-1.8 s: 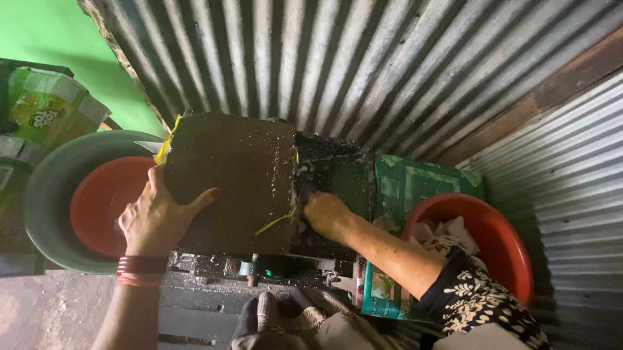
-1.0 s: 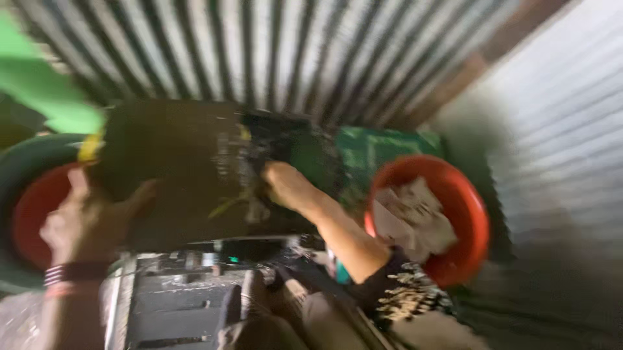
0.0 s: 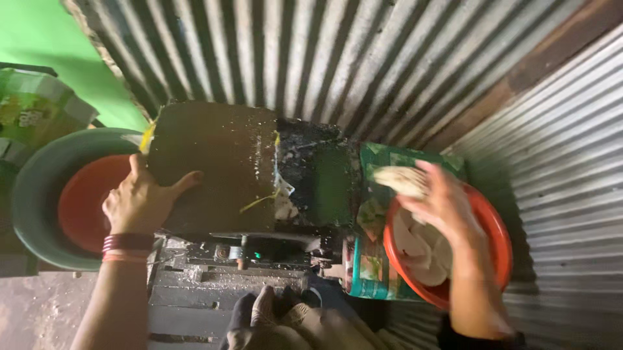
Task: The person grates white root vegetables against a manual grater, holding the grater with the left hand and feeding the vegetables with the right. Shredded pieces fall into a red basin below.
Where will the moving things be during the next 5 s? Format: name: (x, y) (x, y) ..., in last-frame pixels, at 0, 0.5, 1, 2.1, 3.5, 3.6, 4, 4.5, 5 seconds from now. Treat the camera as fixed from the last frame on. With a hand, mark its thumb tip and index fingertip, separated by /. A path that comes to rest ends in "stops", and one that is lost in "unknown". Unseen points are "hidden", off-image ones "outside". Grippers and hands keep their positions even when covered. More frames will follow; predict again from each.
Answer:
handful of white root vegetable slices: (401, 180) (293, 166) (287, 173) (287, 189) (292, 178) stops
right hand: (406, 200)/(416, 165) (298, 175)/(302, 158) (300, 181)/(289, 163) (298, 209)/(281, 211) (319, 168)/(314, 171) (310, 169)/(307, 167) (307, 173)/(306, 172) (309, 164)/(307, 161) (314, 182)/(310, 178)

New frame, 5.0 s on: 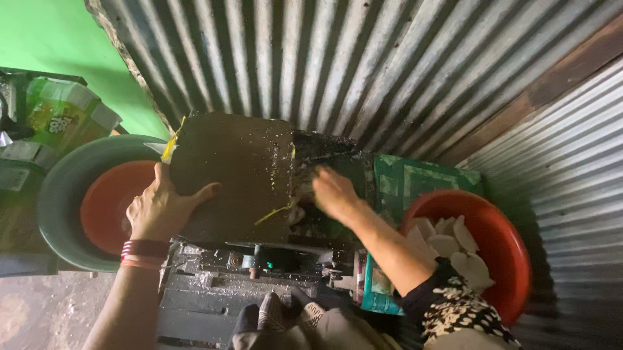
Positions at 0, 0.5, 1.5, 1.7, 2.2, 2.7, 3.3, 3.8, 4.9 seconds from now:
handful of white root vegetable slices: (304, 187) (302, 186) (300, 185) (307, 184) (303, 182) (300, 189) (300, 192) (304, 185) (300, 201)
right hand: (325, 190)/(321, 187) (319, 182)/(319, 185) (317, 191)/(312, 179) (325, 183)/(322, 177) (310, 197)/(305, 190) (318, 201)/(318, 202) (313, 209)/(311, 209) (322, 191)/(324, 196) (320, 215)/(322, 217)

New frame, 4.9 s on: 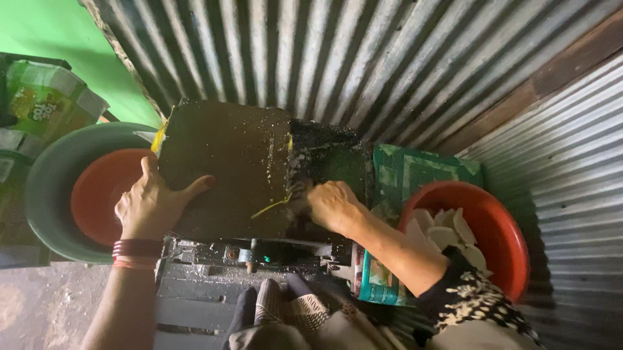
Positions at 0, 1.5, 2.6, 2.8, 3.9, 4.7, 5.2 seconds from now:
right hand: (321, 206)/(324, 209) (317, 193)/(313, 191) (312, 204)/(311, 208) (308, 203)/(305, 201) (316, 204)/(314, 204) (314, 207)/(313, 207) (312, 209)/(310, 212)

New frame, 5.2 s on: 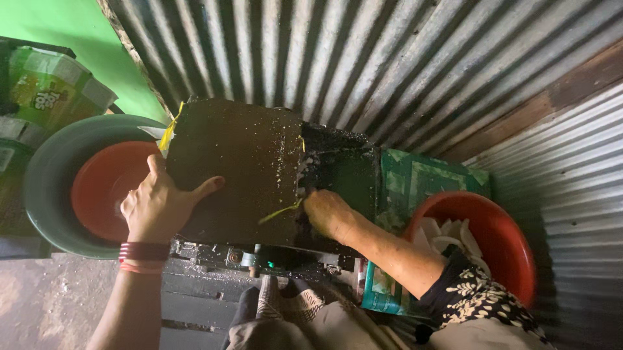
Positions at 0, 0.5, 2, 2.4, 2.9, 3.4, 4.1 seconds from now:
handful of white root vegetable slices: hidden hidden hidden (448, 225) (479, 214) (307, 174) (304, 179)
left hand: (222, 182)/(161, 163) (219, 181)/(160, 166) (219, 178)/(158, 161) (200, 159)/(173, 160) (217, 172)/(157, 146) (212, 175)/(159, 165) (212, 178)/(156, 158)
right hand: (317, 211)/(314, 214) (317, 203)/(316, 202) (310, 205)/(308, 202) (440, 220)/(444, 210) (486, 217)/(488, 211) (326, 187)/(320, 181) (317, 189)/(328, 184)

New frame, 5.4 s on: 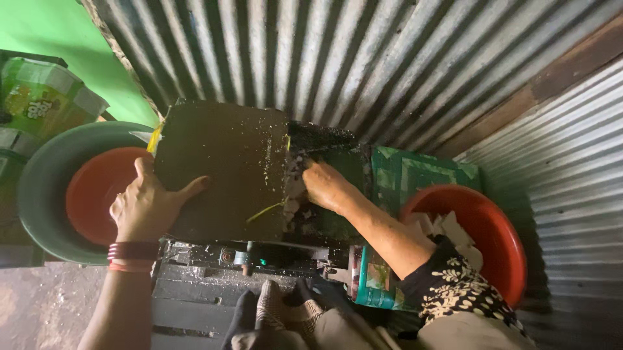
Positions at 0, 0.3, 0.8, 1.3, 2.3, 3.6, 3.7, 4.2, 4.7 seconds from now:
left hand: (207, 181)/(150, 160) (210, 181)/(151, 163) (210, 181)/(152, 162) (212, 182)/(152, 165) (212, 183)/(155, 173) (211, 181)/(153, 168) (210, 181)/(152, 170) (213, 183)/(153, 171) (214, 183)/(154, 163)
right hand: (317, 186)/(314, 185) (313, 189)/(311, 186) (310, 193)/(308, 186) (310, 198)/(314, 191) (314, 209)/(315, 203) (315, 205)/(312, 205) (317, 204)/(315, 205) (314, 210)/(313, 209) (307, 211)/(308, 212)

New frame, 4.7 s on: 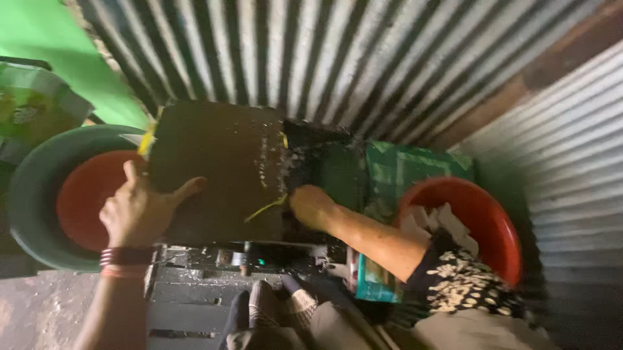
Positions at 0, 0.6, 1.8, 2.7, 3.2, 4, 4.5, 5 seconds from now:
handful of white root vegetable slices: hidden (440, 218) (293, 180) (314, 168) (309, 173) (292, 168) (292, 174) (292, 179)
right hand: (300, 209)/(301, 211) (436, 221)/(440, 213) (295, 177)/(300, 169) (328, 179)/(323, 171) (328, 190)/(320, 177) (317, 206)/(319, 212) (309, 212)/(309, 208) (317, 201)/(309, 188)

